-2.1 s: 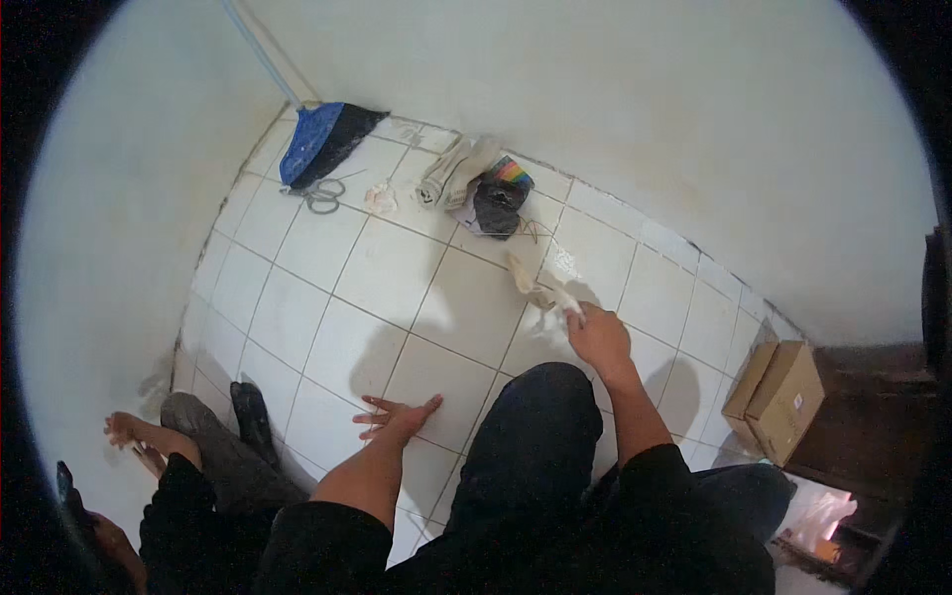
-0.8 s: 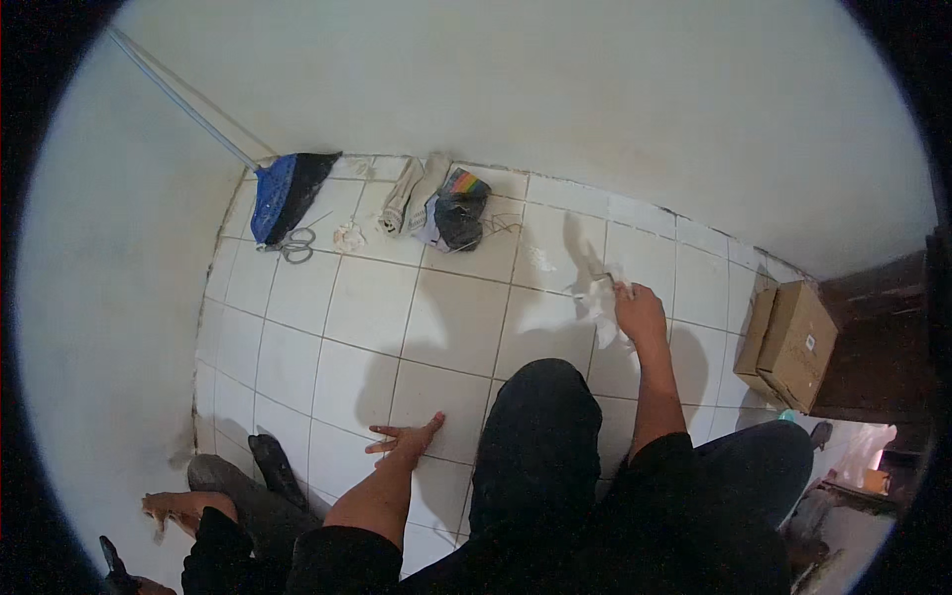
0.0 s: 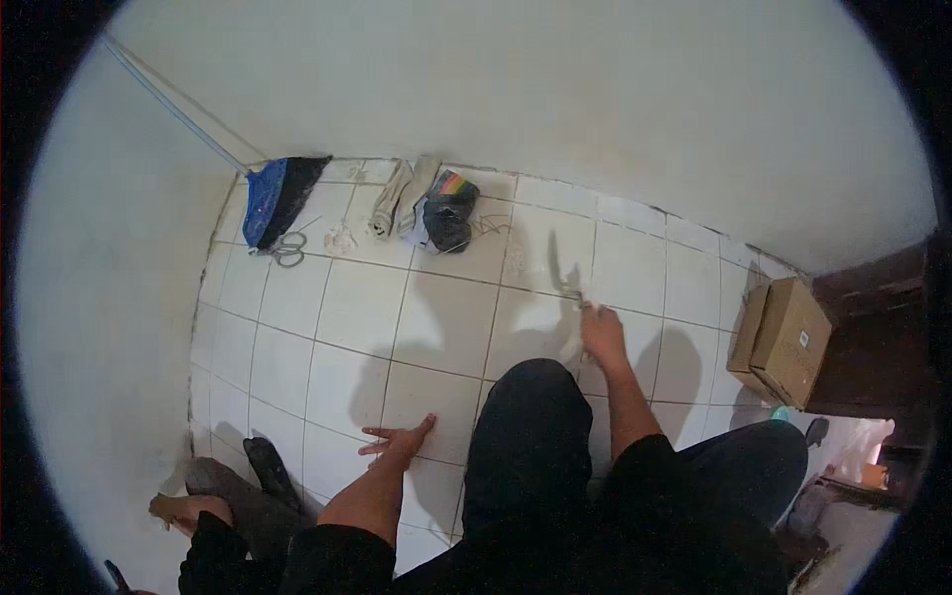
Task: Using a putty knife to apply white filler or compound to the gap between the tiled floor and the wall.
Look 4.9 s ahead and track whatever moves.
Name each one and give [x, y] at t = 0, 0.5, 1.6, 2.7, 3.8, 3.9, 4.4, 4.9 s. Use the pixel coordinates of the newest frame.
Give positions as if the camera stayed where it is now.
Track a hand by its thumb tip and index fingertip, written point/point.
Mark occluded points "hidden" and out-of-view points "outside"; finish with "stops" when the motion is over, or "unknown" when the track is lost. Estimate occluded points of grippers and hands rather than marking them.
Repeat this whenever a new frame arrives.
putty knife with white tissue around its handle: [580, 296] [586, 295] [572, 292] [567, 292] [559, 275] [560, 271] [569, 255] [562, 261]
right hand: [585, 302]/[592, 317] [586, 304]/[590, 322] [601, 311]/[595, 292] [589, 314]/[590, 303] [581, 297]/[583, 288] [581, 293]/[583, 284] [595, 279]/[598, 258] [587, 298]/[592, 269]

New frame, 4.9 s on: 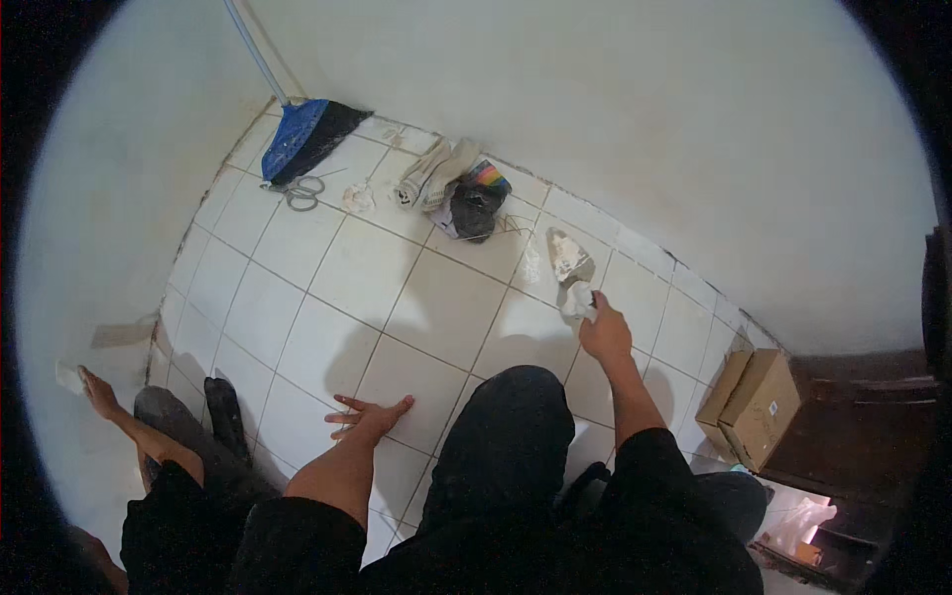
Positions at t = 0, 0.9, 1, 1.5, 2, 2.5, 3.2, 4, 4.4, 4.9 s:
putty knife with white tissue around its handle: [574, 280] [585, 249] [585, 250] [593, 241] [571, 212] [570, 228] [574, 219] [608, 240] [721, 363] [715, 383]
left hand: [413, 400]/[334, 401] [414, 401]/[335, 398] [413, 401]/[335, 399] [414, 400]/[336, 399] [415, 402]/[335, 401] [415, 403]/[337, 402] [415, 403]/[338, 401] [411, 401]/[333, 404] [412, 398]/[345, 390] [420, 409]/[403, 361]
right hand: [589, 321]/[600, 296] [603, 291]/[606, 262] [604, 292]/[606, 262] [621, 282]/[618, 250] [618, 247]/[604, 221] [611, 262]/[599, 233] [612, 247]/[599, 222] [669, 277]/[649, 249] [760, 416]/[768, 378] [752, 426]/[762, 390]

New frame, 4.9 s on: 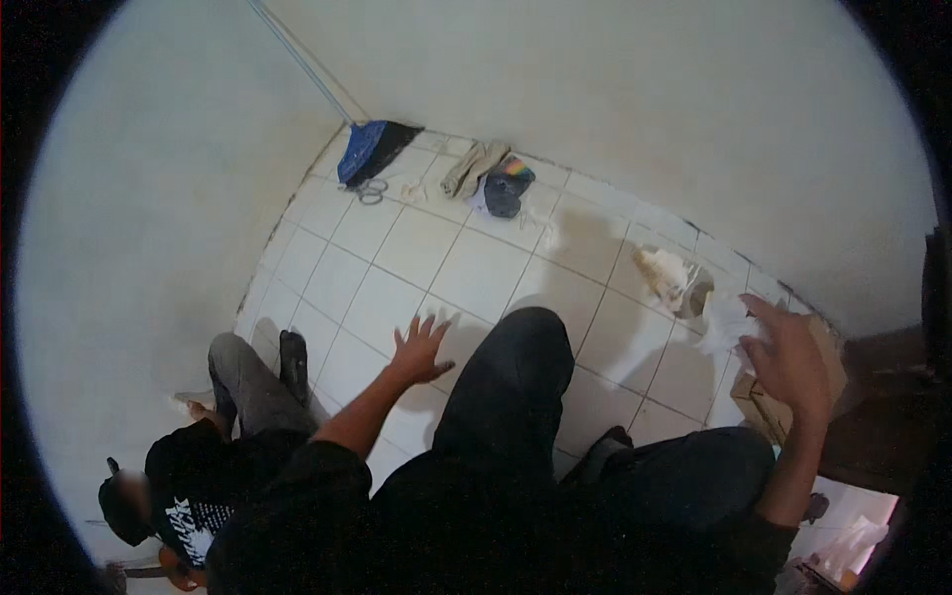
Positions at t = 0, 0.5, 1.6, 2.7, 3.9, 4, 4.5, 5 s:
putty knife with white tissue around its handle: [696, 296] [712, 301] [710, 299] [715, 297] [691, 270] [669, 254] [654, 249] [676, 251]
small clear plastic piece: hidden [340, 432] [340, 432] [372, 375] stops
left hand: [454, 365]/[443, 323] [423, 335]/[448, 301] [392, 361]/[385, 358] [385, 375]/[363, 369] [374, 373]/[349, 373] stops
right hand: [752, 344]/[753, 301] [758, 349]/[762, 305] [755, 334]/[752, 299] [742, 322]/[752, 314] [692, 303]/[702, 287] [677, 286]/[691, 270] [663, 286]/[672, 268] [681, 288]/[693, 263]

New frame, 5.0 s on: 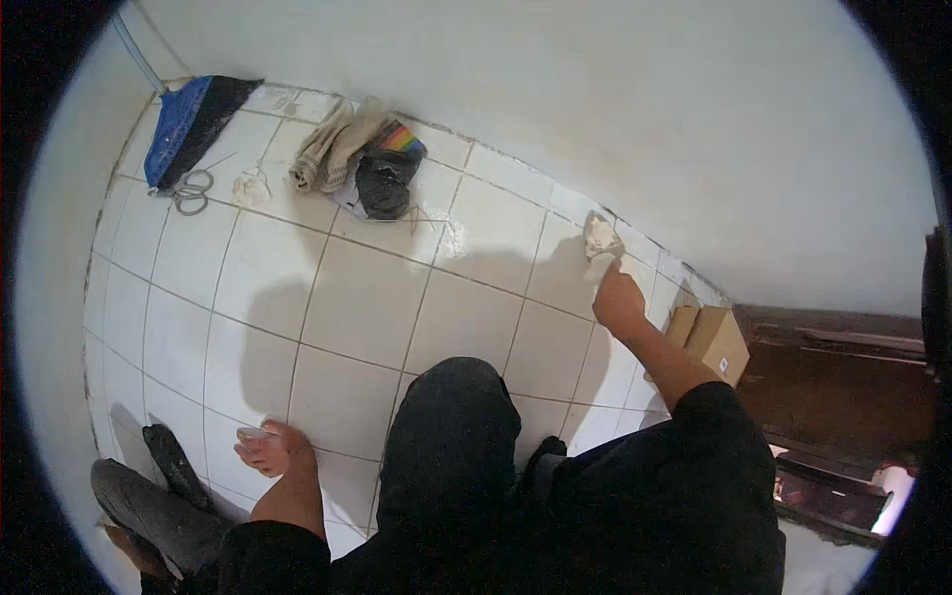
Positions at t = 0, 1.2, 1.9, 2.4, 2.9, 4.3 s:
putty knife with white tissue around its handle: [602, 250] [586, 240] [573, 239] [563, 231] [574, 237] [569, 245]
right hand: [607, 293]/[621, 264] [598, 281]/[609, 260] [584, 277]/[594, 261] [579, 269]/[589, 261] [589, 275]/[594, 270] [583, 272]/[591, 269]

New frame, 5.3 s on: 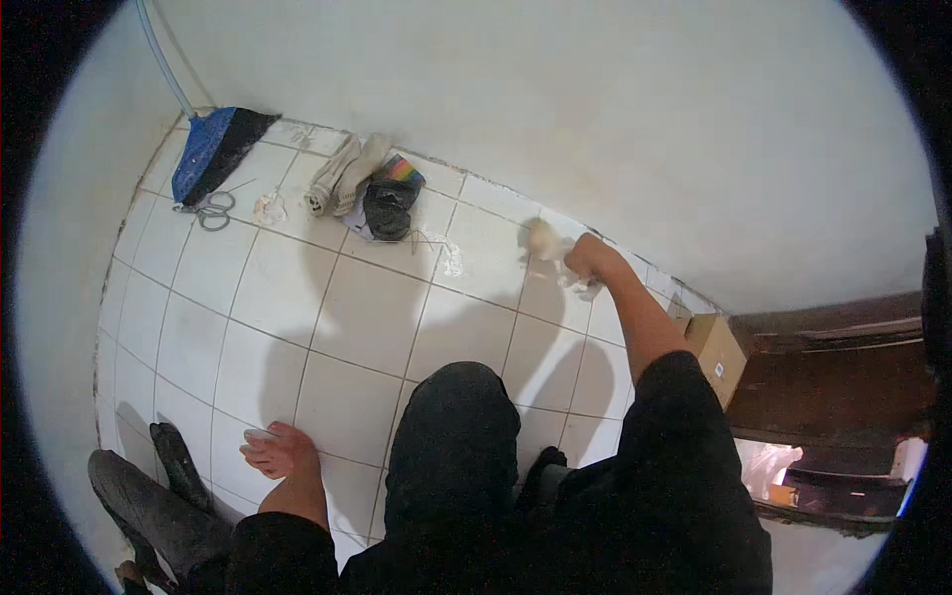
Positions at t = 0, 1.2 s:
right hand: [571, 267]/[577, 267] [579, 248]/[583, 254]

